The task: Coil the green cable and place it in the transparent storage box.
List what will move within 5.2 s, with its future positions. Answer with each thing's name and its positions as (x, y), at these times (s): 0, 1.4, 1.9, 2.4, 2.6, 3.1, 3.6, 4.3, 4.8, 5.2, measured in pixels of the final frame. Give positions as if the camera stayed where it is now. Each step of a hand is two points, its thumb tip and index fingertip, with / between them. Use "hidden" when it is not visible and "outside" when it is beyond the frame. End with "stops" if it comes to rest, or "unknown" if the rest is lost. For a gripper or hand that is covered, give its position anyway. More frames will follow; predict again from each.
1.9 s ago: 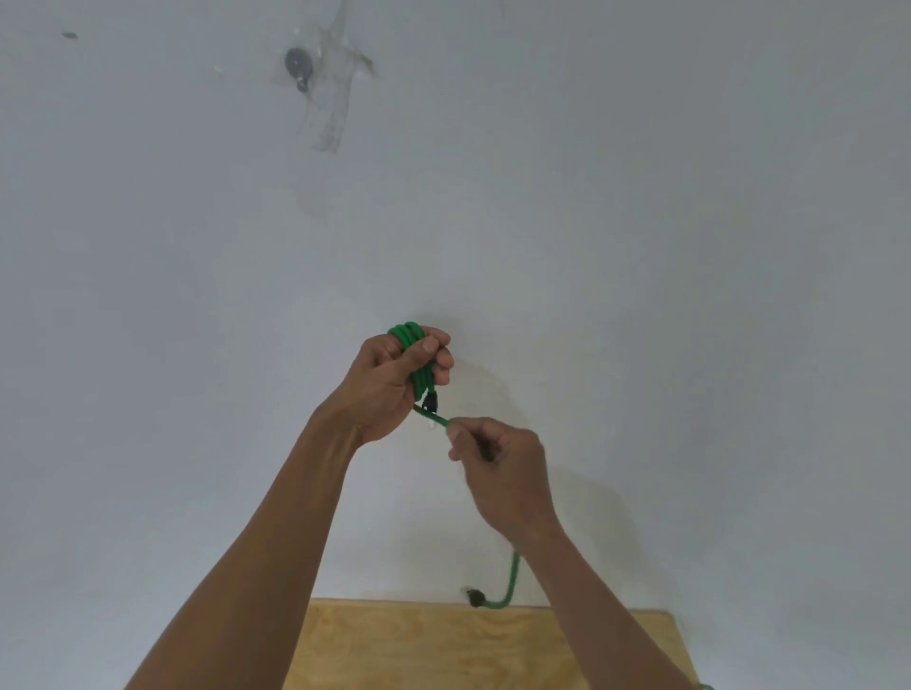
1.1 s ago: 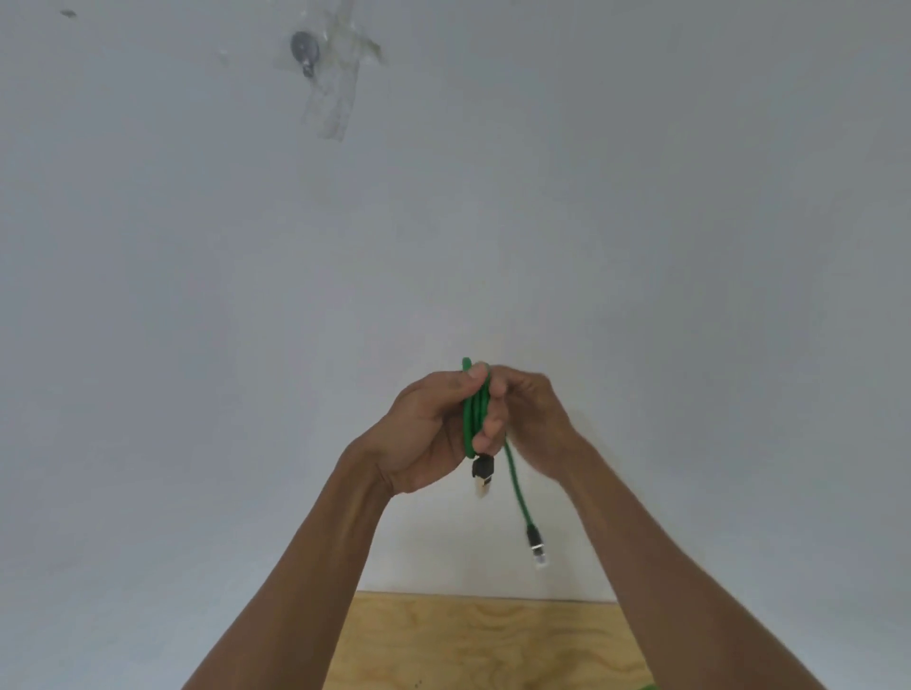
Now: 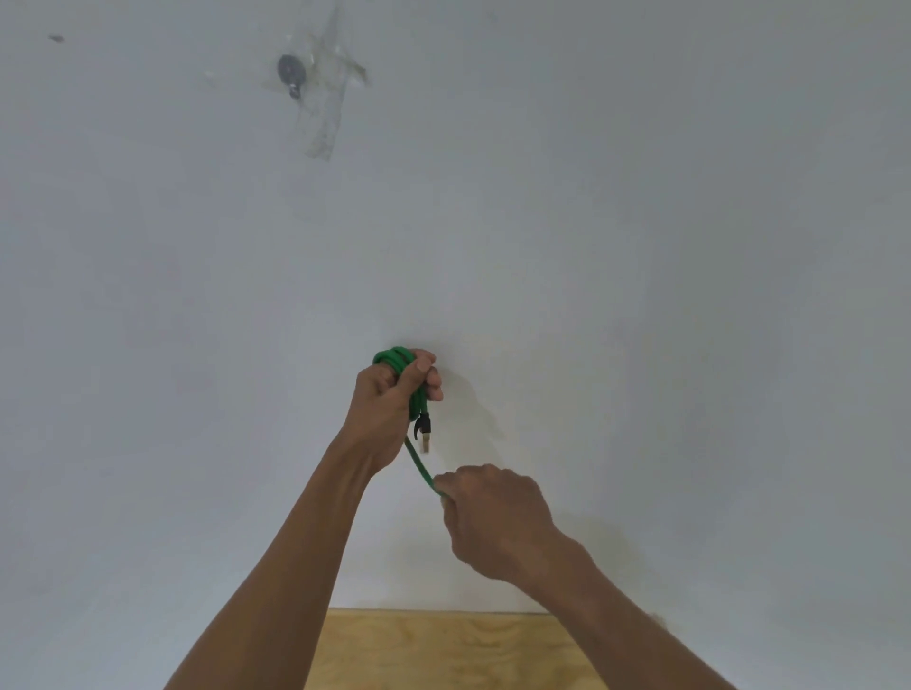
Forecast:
green cable with black plugs: (407, 373) (454, 430) (451, 433) (439, 434) (443, 442) (430, 467) (427, 492) (472, 558) (473, 680) outside
left hand: (425, 363)/(434, 368) (425, 355)/(428, 424) (414, 367)/(410, 426) (404, 374)/(402, 423) (410, 373)/(407, 431) (428, 383)/(407, 446) (409, 396)/(419, 464) (446, 486)/(461, 554) (444, 586)/(442, 680) (375, 678)/outside
right hand: (454, 493)/(447, 495) (454, 373)/(452, 392) (453, 397)/(443, 393) (455, 395)/(431, 409) (437, 446)/(429, 410) (432, 472)/(433, 426) (420, 433)/(434, 447) (480, 517)/(495, 488) (476, 644)/(470, 627) outside

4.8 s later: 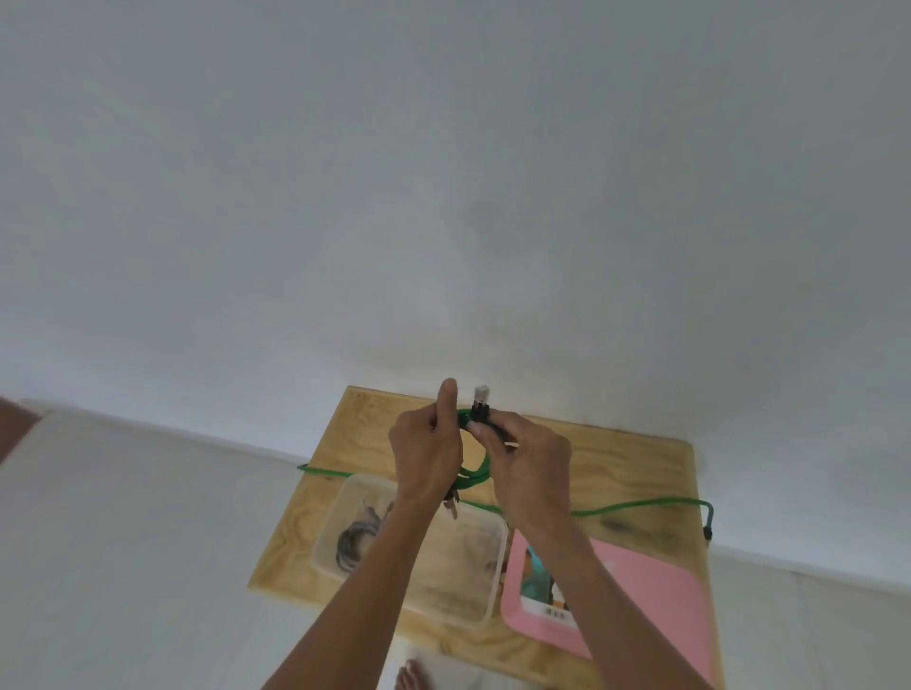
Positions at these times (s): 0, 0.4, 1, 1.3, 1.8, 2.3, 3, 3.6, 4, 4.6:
green cable with black plugs: (471, 452) (419, 486) (418, 552) (424, 552) (406, 552) (408, 555) (402, 558) (415, 548) stops
green cable with black plugs: (491, 509) (491, 509) (491, 509) (491, 509) (491, 509) (491, 509) (491, 509) (491, 509) (535, 514) (539, 433)
left hand: (448, 376)/(441, 447) (385, 435)/(419, 475) (349, 496)/(365, 492) (340, 500)/(338, 476) (352, 506)/(345, 483) (354, 505)/(345, 483) (352, 507)/(342, 483) (446, 443)/(446, 430) (518, 498)/(519, 489) (527, 436)/(519, 434)
right hand: (474, 426)/(471, 413) (423, 468)/(424, 451) (434, 538)/(438, 527) (441, 536)/(442, 527) (416, 542)/(422, 532) (404, 567)/(432, 528) (385, 582)/(436, 523) (531, 470)/(542, 466) (615, 521)/(601, 499) (613, 438)/(605, 440)

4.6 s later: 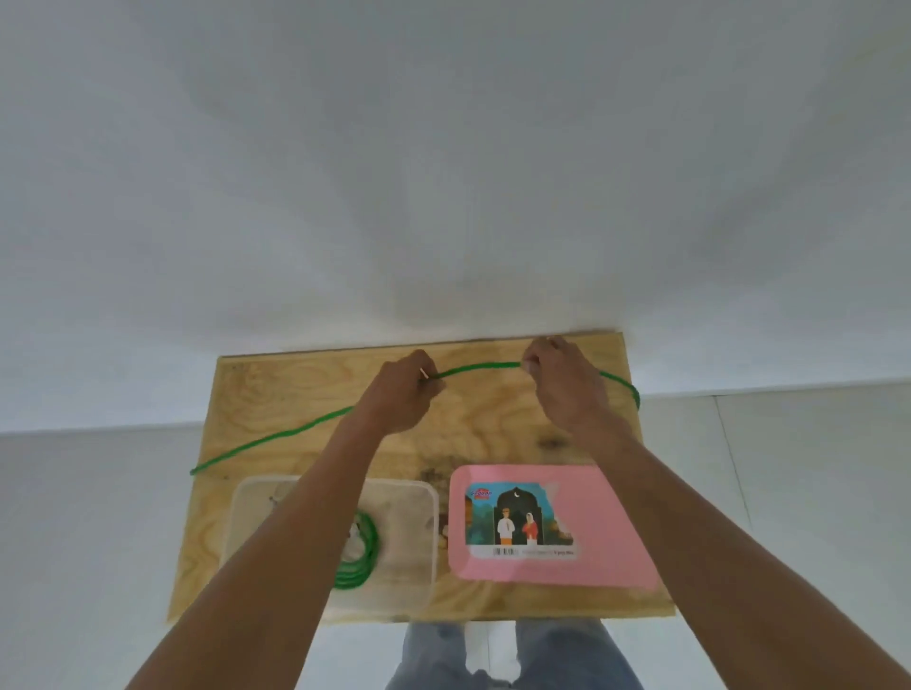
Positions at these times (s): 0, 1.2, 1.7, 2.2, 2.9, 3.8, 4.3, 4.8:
green cable with black plugs: (453, 370) outside (258, 337) (286, 419) outside hidden hidden hidden
left hand: (439, 382)/(429, 379) outside/(85, 337) unknown
right hand: (536, 362)/(528, 365) outside unknown

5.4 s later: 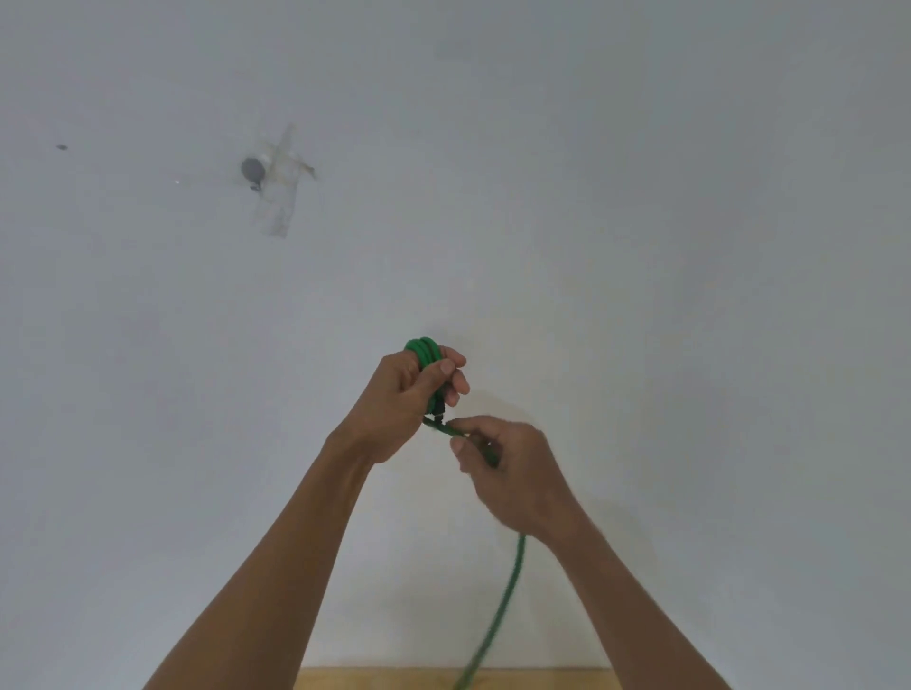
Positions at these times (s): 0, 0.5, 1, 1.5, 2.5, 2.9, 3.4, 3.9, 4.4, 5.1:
green cable with black plugs: (431, 377) (452, 463) (456, 402) (454, 463) (452, 442) (459, 439) (443, 452) (438, 467) (434, 487) (400, 529)
left hand: (445, 365)/(458, 377) (473, 402)/(483, 453) (463, 365)/(485, 384) (456, 396)/(480, 473) (417, 369)/(414, 441) (420, 364)/(414, 430) (398, 383)/(399, 444) (414, 392)/(427, 439) (418, 403)/(413, 477) (385, 479)/(382, 527)
right hand: (458, 438)/(445, 432) (461, 422)/(468, 403) (452, 451)/(444, 485) (463, 430)/(471, 415) (461, 396)/(450, 419) (464, 416)/(451, 418) (447, 420)/(428, 422) (440, 454)/(426, 426) (414, 504)/(417, 458) (413, 543)/(423, 538)

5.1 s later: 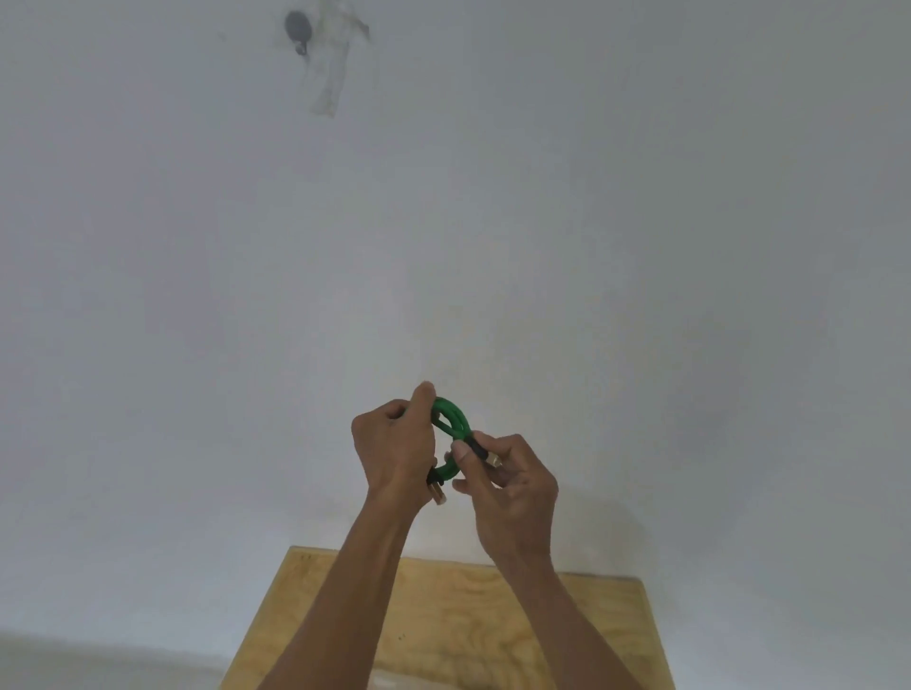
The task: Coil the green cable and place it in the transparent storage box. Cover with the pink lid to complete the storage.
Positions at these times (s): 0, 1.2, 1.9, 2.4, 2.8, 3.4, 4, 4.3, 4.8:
green cable with black plugs: (448, 435) (414, 662) outside outside outside outside outside stops
left hand: (434, 388)/(430, 432) (377, 614)/(403, 615) outside outside/(277, 677) outside/(273, 681) outside/(275, 680) (335, 681)/(316, 650) (459, 663)/(434, 624) outside
right hand: (462, 449)/(472, 446) (431, 671)/(436, 642) outside outside outside outside outside/(480, 674) (549, 682)/(568, 658) outside

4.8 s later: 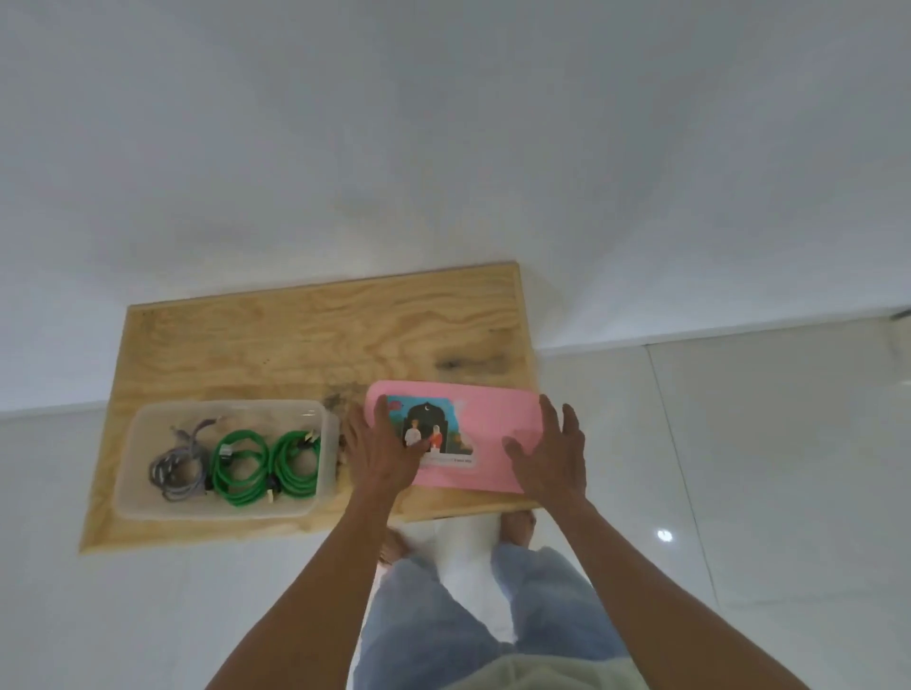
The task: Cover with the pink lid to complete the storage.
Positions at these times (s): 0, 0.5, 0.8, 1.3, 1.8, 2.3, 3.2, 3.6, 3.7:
pink lid with picture label: (460, 435) (472, 418) (488, 418) (324, 400) (177, 468) (195, 466) (201, 449) (203, 437) (201, 437)
left hand: (428, 439)/(380, 401) (452, 427)/(401, 395) (467, 428)/(417, 390) (292, 401)/(224, 360) (167, 472)/(108, 426) (182, 481)/(129, 427) (171, 450)/(140, 405) (180, 444)/(137, 404) (181, 444)/(137, 403)
right hand: (507, 434)/(546, 398) (518, 423)/(553, 378) (528, 419)/(572, 379) (377, 392)/(433, 347) (224, 463)/(282, 413) (243, 463)/(297, 419) (246, 449)/(299, 402) (246, 433)/(293, 382) (244, 434)/(295, 384)

